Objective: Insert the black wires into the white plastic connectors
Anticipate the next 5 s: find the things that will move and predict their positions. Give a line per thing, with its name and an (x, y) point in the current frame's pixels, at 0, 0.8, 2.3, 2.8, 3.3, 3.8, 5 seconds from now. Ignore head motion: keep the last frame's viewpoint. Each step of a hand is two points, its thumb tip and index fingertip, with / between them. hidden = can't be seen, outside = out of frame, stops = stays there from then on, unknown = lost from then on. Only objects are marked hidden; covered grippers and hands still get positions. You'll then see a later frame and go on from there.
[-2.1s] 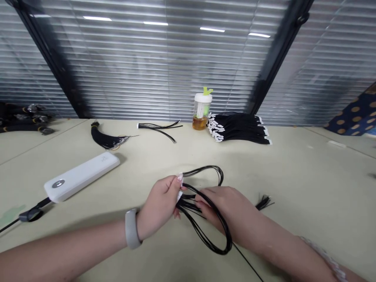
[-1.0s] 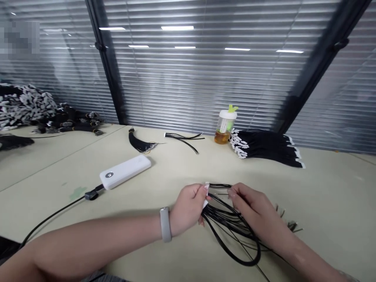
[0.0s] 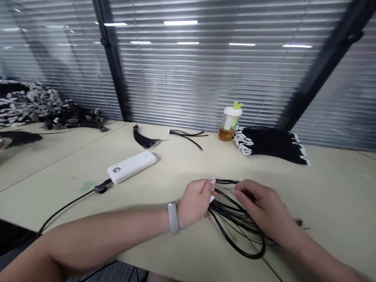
black wire harness with white connectors: (234, 213) (235, 221) (231, 203) (234, 212) (232, 203) (232, 204) (231, 197)
left hand: (215, 178)/(215, 197) (219, 184)/(215, 201) (211, 176)/(210, 190) (217, 179)/(214, 196) (211, 175)/(211, 190) (211, 174)/(210, 189) (209, 173)/(209, 187)
right hand: (234, 191)/(236, 200) (235, 193)/(234, 202) (249, 180)/(257, 193) (217, 164)/(220, 167) (239, 155)/(239, 159) (247, 209)/(267, 227) (285, 184)/(276, 177)

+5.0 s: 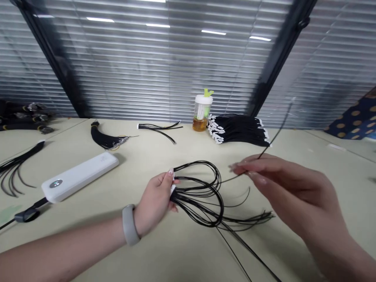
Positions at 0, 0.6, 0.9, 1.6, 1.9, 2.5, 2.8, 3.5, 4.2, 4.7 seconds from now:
black wire harness with white connectors: (198, 196) (199, 201) (200, 208) (203, 215) (204, 219) (206, 220) (205, 223) (201, 203) (201, 212) (200, 211)
left hand: (177, 170)/(179, 185) (178, 171)/(180, 187) (183, 174)/(181, 191) (184, 177)/(183, 195) (187, 180)/(185, 201) (189, 183)/(187, 204) (189, 183)/(187, 203) (181, 173)/(182, 190) (185, 176)/(183, 193) (186, 177)/(183, 194)
right hand: (248, 175)/(239, 169) (221, 165)/(213, 161) (215, 163)/(210, 158) (204, 184)/(202, 189) (200, 189)/(197, 197) (202, 190)/(201, 199) (201, 194)/(199, 199) (212, 190)/(220, 182) (194, 205)/(199, 218) (194, 205)/(197, 214)

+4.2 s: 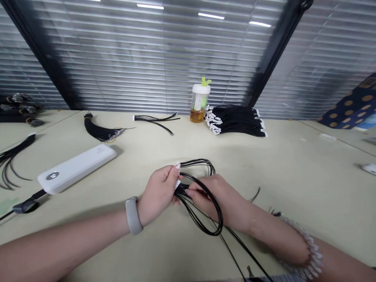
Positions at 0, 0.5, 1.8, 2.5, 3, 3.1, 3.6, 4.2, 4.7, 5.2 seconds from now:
black wire harness with white connectors: (200, 197) (199, 197) (204, 195) (204, 199) (205, 206) (205, 207) (205, 209) (199, 187) (201, 194) (201, 196)
left hand: (184, 165)/(182, 181) (185, 166)/(182, 182) (184, 165)/(184, 181) (186, 168)/(185, 185) (187, 172)/(186, 189) (188, 172)/(186, 189) (189, 174)/(188, 189) (178, 161)/(180, 176) (180, 164)/(181, 181) (182, 166)/(181, 182)
right hand: (193, 192)/(197, 203) (193, 192)/(195, 199) (231, 163)/(228, 165) (204, 173)/(207, 181) (198, 176)/(201, 187) (198, 176)/(202, 187) (193, 177)/(198, 188) (216, 170)/(225, 168) (201, 192)/(213, 203) (195, 196)/(199, 204)

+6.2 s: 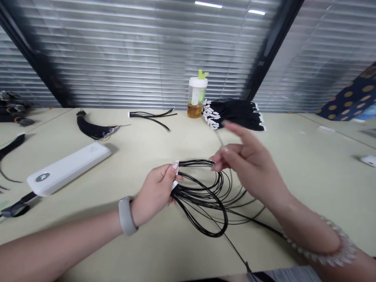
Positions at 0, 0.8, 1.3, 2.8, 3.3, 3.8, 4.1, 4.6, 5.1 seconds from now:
black wire harness with white connectors: (201, 197) (201, 203) (202, 207) (197, 189) (200, 188) (202, 193) (202, 199) (203, 204) (207, 212)
left hand: (180, 163)/(180, 181) (181, 165)/(181, 185) (185, 169)/(183, 190) (179, 162)/(178, 177) (178, 161)/(180, 177) (179, 163)/(180, 180) (183, 167)/(182, 185) (184, 171)/(183, 188) (188, 178)/(186, 196)
right hand: (222, 149)/(219, 130) (199, 174)/(198, 180) (199, 179)/(198, 186) (197, 188)/(195, 195) (231, 161)/(228, 165) (223, 154)/(218, 137) (199, 172)/(201, 181) (198, 173)/(203, 184) (195, 175)/(196, 184)

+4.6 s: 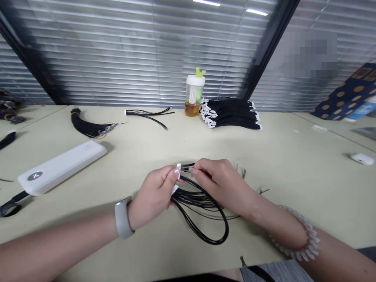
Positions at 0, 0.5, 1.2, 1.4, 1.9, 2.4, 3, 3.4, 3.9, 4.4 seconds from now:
black wire harness with white connectors: (200, 201) (204, 209) (194, 181) (194, 182) (194, 185) (196, 182) (200, 199) (201, 203) (201, 204) (200, 208)
left hand: (181, 168)/(180, 185) (185, 176)/(183, 194) (172, 157)/(174, 173) (171, 157)/(174, 173) (174, 159)/(175, 175) (173, 158)/(175, 174) (177, 163)/(178, 182) (180, 165)/(180, 186) (182, 167)/(181, 187) (183, 169)/(180, 188)
right hand: (195, 170)/(200, 182) (192, 172)/(193, 181) (210, 169)/(223, 173) (201, 178)/(214, 189) (192, 185)/(200, 196) (249, 136)/(246, 120) (193, 172)/(191, 177) (192, 175)/(190, 182) (193, 177)/(189, 180) (194, 181)/(188, 182)

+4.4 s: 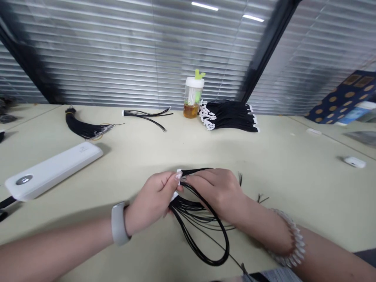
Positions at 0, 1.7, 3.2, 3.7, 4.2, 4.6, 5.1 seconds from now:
black wire harness with white connectors: (200, 213) (197, 189) (195, 188) (194, 186) (195, 187) (195, 194) (197, 200)
left hand: (183, 173)/(179, 192) (176, 163)/(177, 179) (172, 160)/(175, 176) (172, 159)/(174, 174) (172, 159)/(175, 175) (175, 163)/(177, 178) (178, 167)/(177, 183)
right hand: (194, 185)/(188, 187) (190, 193)/(194, 201) (288, 116)/(307, 95) (253, 128)/(256, 118) (249, 131)/(251, 130) (195, 169)/(193, 163) (191, 170)/(196, 167)

